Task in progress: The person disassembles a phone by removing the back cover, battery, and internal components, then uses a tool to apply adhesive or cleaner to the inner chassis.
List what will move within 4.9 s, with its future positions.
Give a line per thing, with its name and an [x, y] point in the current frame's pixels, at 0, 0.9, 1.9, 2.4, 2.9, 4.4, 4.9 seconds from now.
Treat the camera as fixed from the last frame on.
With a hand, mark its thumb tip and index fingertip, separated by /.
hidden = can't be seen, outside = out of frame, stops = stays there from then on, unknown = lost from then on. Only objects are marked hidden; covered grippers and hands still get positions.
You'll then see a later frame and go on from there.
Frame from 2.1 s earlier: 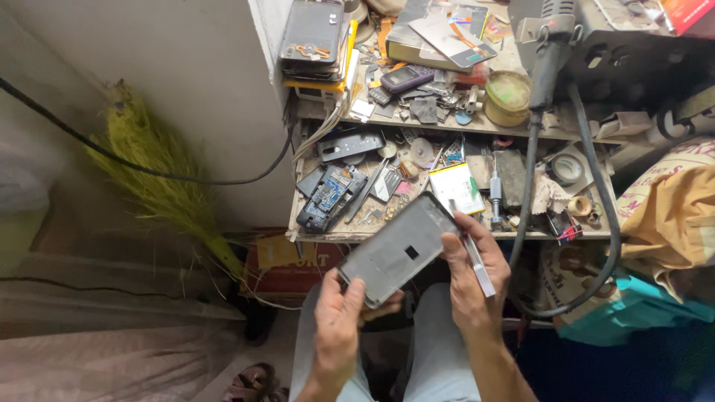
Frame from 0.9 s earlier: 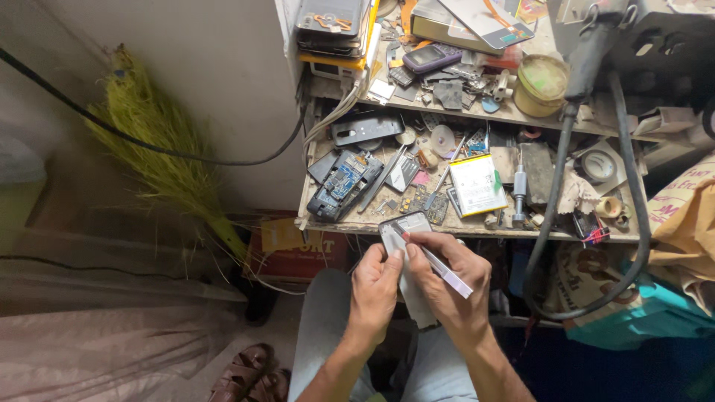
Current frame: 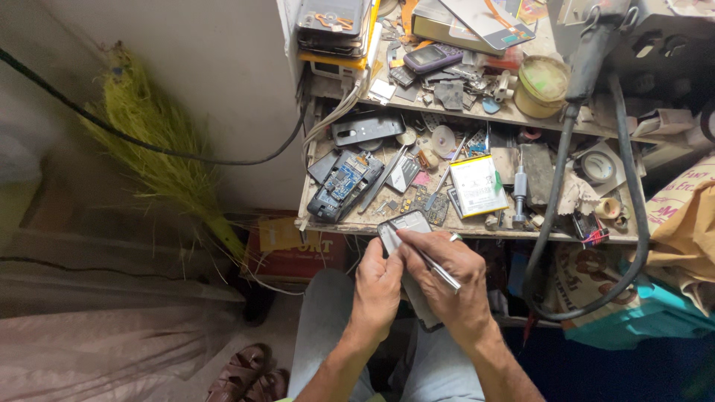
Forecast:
metal craft knife: [427, 259] [479, 248] [457, 243] [455, 243] [436, 257] [427, 262] [436, 257]
left hand: [399, 249]/[406, 241] [400, 252]/[408, 248] [399, 233]/[415, 232] [398, 233]/[415, 229] [398, 234]/[415, 231] stops
right hand: [405, 251]/[405, 230] [450, 233]/[448, 218] [435, 235]/[433, 214] [435, 237]/[433, 215] [420, 248]/[415, 227] [410, 253]/[403, 234] [415, 244]/[409, 225]

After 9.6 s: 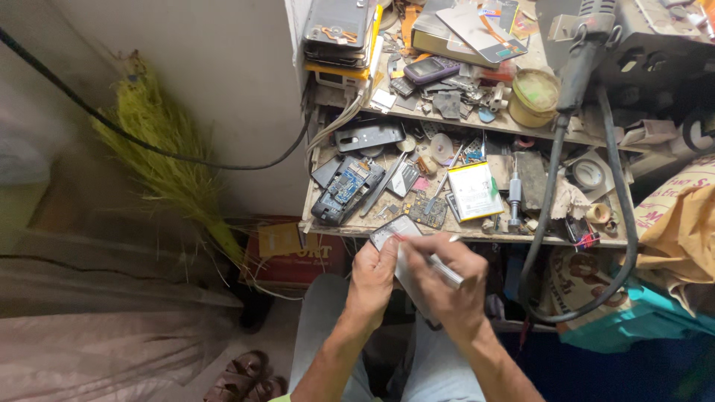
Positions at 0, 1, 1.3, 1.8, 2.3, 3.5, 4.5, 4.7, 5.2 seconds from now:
metal craft knife: [430, 258] [424, 259] [432, 258] [429, 259] [429, 252] [431, 250] [433, 249] [427, 252] [410, 264]
right hand: [408, 247]/[408, 233] [404, 249]/[405, 237] [409, 247]/[409, 233] [409, 248]/[408, 235] [408, 243]/[410, 231] [411, 242]/[410, 227] [411, 240]/[411, 227] [406, 243]/[407, 230] [392, 256]/[391, 242]

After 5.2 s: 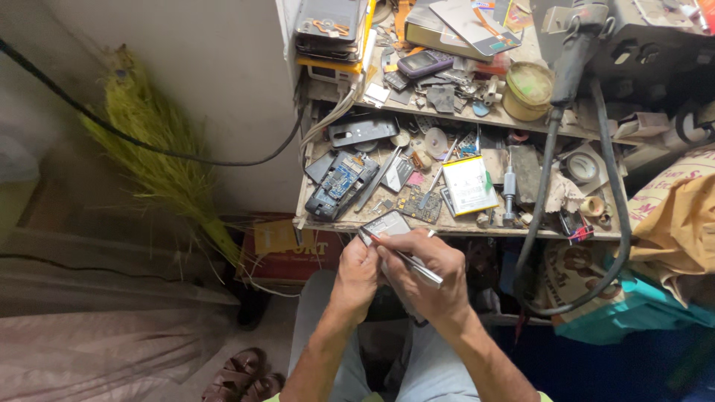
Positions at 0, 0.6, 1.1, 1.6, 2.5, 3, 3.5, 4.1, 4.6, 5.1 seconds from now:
metal craft knife: [404, 258] [415, 241] [420, 244] [462, 232] [416, 249] [408, 256] [410, 255] [398, 259] [415, 248] [443, 246]
right hand: [386, 251]/[385, 237] [395, 245]/[388, 233] [403, 247]/[395, 235] [441, 229]/[437, 216] [395, 242]/[393, 224] [391, 245]/[388, 227] [388, 248]/[385, 229] [383, 253]/[375, 235] [393, 237]/[391, 220] [422, 234]/[416, 220]

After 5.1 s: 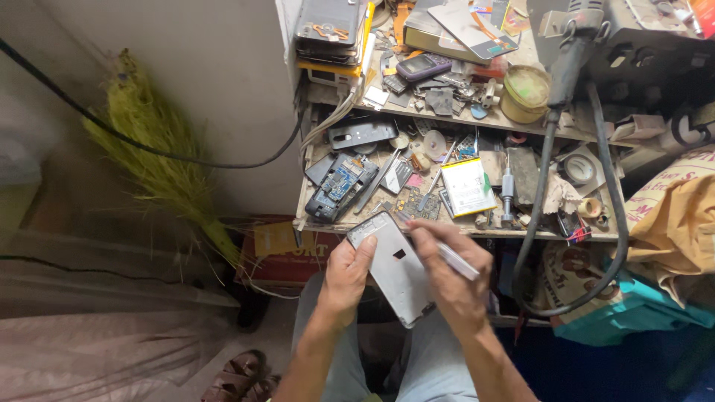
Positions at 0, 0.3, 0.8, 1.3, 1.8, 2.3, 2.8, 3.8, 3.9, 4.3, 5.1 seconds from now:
silver phone chassis: [394, 268] [396, 257] [398, 234] [406, 231] [406, 231] [406, 233] [400, 240] [404, 247] stops
metal craft knife: [441, 248] [444, 255] [451, 254] [397, 266] [394, 267] [395, 266] [439, 247] [471, 241] [472, 241] [468, 238] [457, 241]
right hand: [421, 236]/[415, 222] [420, 245]/[422, 226] [432, 240]/[425, 225] [379, 256]/[379, 242] [375, 255]/[380, 247] [380, 255]/[383, 248] [419, 234]/[423, 225] [453, 226]/[456, 214] [453, 225]/[456, 215] [450, 222]/[455, 210] [439, 228]/[442, 217]

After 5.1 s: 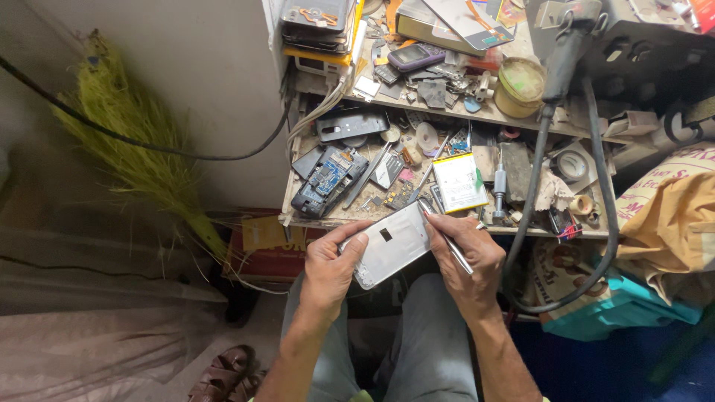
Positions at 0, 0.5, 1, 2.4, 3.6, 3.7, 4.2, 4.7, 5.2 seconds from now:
metal craft knife: [448, 240] [442, 245] [448, 240] [442, 248] [445, 244] [445, 245] [442, 246] [438, 249] [434, 254]
right hand: [430, 226]/[433, 214] [428, 230]/[430, 219] [430, 227]/[433, 213] [423, 232]/[425, 221] [427, 229]/[430, 215] [427, 228]/[430, 215] [424, 230]/[428, 217] [420, 232]/[424, 221] [416, 235]/[421, 225]

